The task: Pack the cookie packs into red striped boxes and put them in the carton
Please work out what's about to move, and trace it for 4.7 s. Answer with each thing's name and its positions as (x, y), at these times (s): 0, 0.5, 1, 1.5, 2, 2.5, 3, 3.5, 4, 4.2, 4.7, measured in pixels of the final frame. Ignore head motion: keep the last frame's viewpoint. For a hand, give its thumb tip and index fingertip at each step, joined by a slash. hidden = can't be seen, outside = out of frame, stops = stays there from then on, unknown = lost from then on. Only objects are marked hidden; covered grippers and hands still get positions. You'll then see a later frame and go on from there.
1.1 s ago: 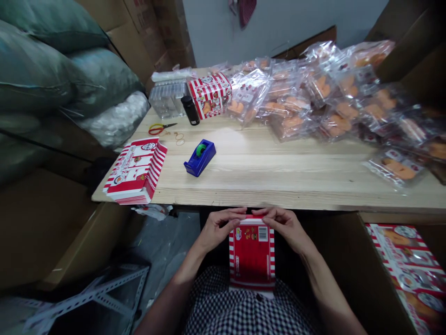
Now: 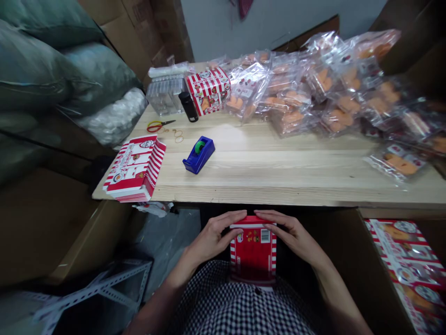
red striped box: (253, 251) (253, 248) (254, 253) (252, 246) (249, 227) (230, 214) (251, 217) (243, 177) (241, 176) stops
clear plastic cookie pack: (397, 162) (397, 162) (397, 162) (397, 162) (397, 162) (397, 162) (397, 162) (397, 162) (393, 156) (393, 154) (278, 220)
left hand: (240, 229)/(249, 213) (204, 179)/(202, 165) (192, 157)/(189, 163) (185, 161)/(188, 163) (196, 183)/(198, 182) (234, 213)/(215, 191) (236, 213)/(232, 199) (236, 169)/(234, 170) (222, 177)/(222, 167) (224, 182)/(224, 172) (225, 195)/(251, 202)
right hand: (268, 224)/(257, 215) (260, 224)/(252, 217) (262, 228)/(253, 221) (259, 223)/(252, 217) (266, 213)/(263, 207) (249, 226)/(239, 215) (284, 195)/(283, 186) (315, 169)/(316, 163) unknown

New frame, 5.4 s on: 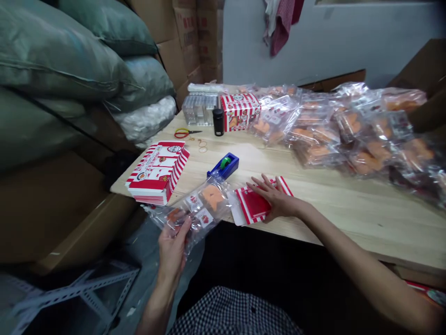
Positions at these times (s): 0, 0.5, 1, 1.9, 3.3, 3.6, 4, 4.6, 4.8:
red striped box: (261, 201) (268, 211) (272, 219) (261, 233) (258, 281) (260, 278) (256, 276) (262, 284) (263, 287)
clear plastic cookie pack: (194, 210) (213, 223) (226, 226) (237, 213) (260, 268) (264, 263) (259, 259) (266, 250) hidden
left hand: (191, 218)/(184, 211) (206, 228)/(204, 221) (222, 227)/(222, 221) (237, 225)/(244, 217) (250, 262)/(248, 245) (238, 246)/(247, 250) (241, 249)/(242, 248) (246, 248)/(255, 243) (244, 251)/(256, 247)
right hand: (265, 221)/(249, 184) (265, 231)/(250, 193) (267, 239)/(253, 201) (249, 247)/(264, 206) (275, 267)/(271, 262) (279, 261)/(278, 263) (286, 257)/(270, 252) (281, 255)/(277, 249) (283, 258)/(277, 254)

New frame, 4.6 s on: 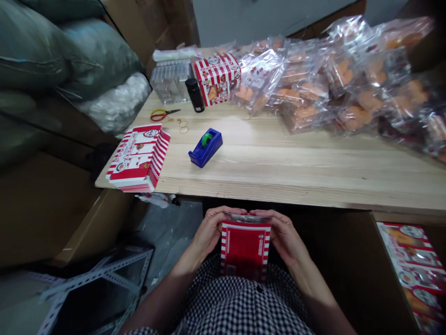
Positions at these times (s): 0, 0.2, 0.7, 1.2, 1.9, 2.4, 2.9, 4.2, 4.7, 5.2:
red striped box: (245, 248) (245, 250) (245, 249) (247, 248) (246, 248) (244, 250) (245, 248) (246, 246) (248, 249) (295, 195)
left hand: (231, 220)/(239, 214) (228, 222)/(239, 217) (231, 224)/(241, 219) (239, 217)/(246, 208) (236, 237)/(246, 221) (248, 227)/(243, 229) (259, 222)/(263, 224) (198, 148)/(196, 154) (193, 159)/(193, 163) (201, 171)/(203, 168)
right hand: (264, 220)/(261, 216) (266, 223)/(259, 221) (264, 228)/(256, 223) (259, 219)/(251, 212) (261, 228)/(251, 222) (256, 235)/(247, 210) (254, 233)/(253, 198) (255, 223)/(248, 220) (257, 224)/(250, 221) (319, 203)/(328, 187)

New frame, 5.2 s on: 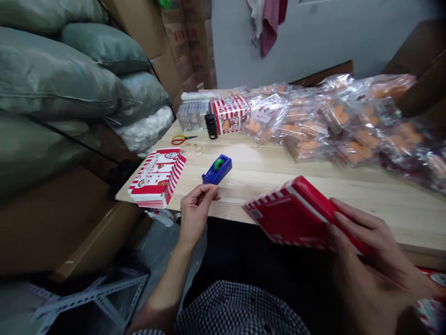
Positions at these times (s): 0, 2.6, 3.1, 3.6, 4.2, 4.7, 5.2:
red striped box: hidden hidden (159, 175) (210, 184) (257, 244) (259, 242) (276, 225)

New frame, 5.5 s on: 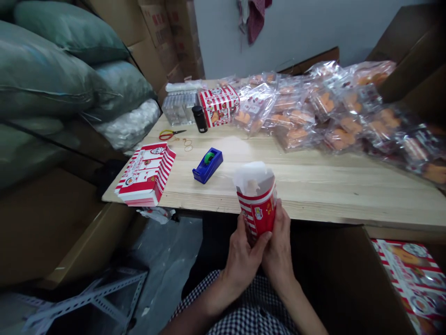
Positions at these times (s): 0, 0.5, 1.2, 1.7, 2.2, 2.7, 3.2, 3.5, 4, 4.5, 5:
red striped box: (256, 203) (254, 216) (256, 234) (255, 240) (253, 252) (251, 249) (251, 253) (252, 254) (251, 249) (253, 252) (254, 257)
left hand: (270, 235)/(255, 211) (246, 226)/(244, 217) (248, 232)/(247, 221) (232, 218)/(230, 200) (232, 216)/(237, 216) (234, 212)/(241, 211) (236, 214)/(236, 207) (237, 218)/(235, 224) (240, 208)/(237, 204) (241, 218)/(247, 216) (244, 223)/(249, 219)
right hand: (257, 226)/(281, 201) (263, 232)/(283, 197) (267, 241)/(261, 218) (261, 238)/(264, 220) (268, 235)/(272, 211) (271, 219)/(264, 213) (271, 221)/(272, 211) (270, 223)/(268, 224) (268, 213)/(268, 204) (271, 218)/(270, 219) (267, 225)/(270, 228)

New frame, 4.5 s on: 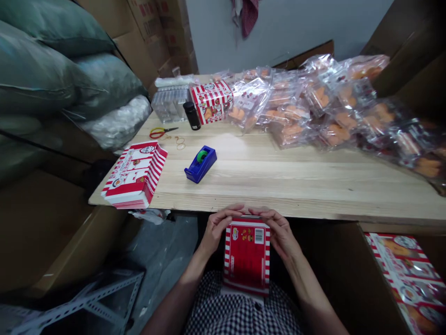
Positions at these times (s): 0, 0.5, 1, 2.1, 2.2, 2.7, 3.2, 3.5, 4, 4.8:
red striped box: (247, 255) (248, 260) (249, 257) (248, 262) (245, 261) (250, 264) (249, 253) (237, 241) (224, 238) (246, 201)
left hand: (235, 219)/(242, 217) (238, 225)/(244, 220) (242, 218)/(247, 217) (201, 189)/(202, 175) (190, 171)/(188, 164) (192, 166)/(192, 169) (187, 179)/(187, 182) (212, 222)/(215, 213) (230, 242)/(214, 214) (236, 191)/(235, 188)
right hand: (266, 219)/(264, 219) (261, 226)/(265, 229) (259, 221)/(251, 217) (255, 233)/(247, 231) (253, 234)/(245, 230) (262, 237)/(254, 231) (268, 226)/(261, 218) (251, 237)/(243, 232) (245, 256)/(232, 246) (278, 198)/(280, 191)

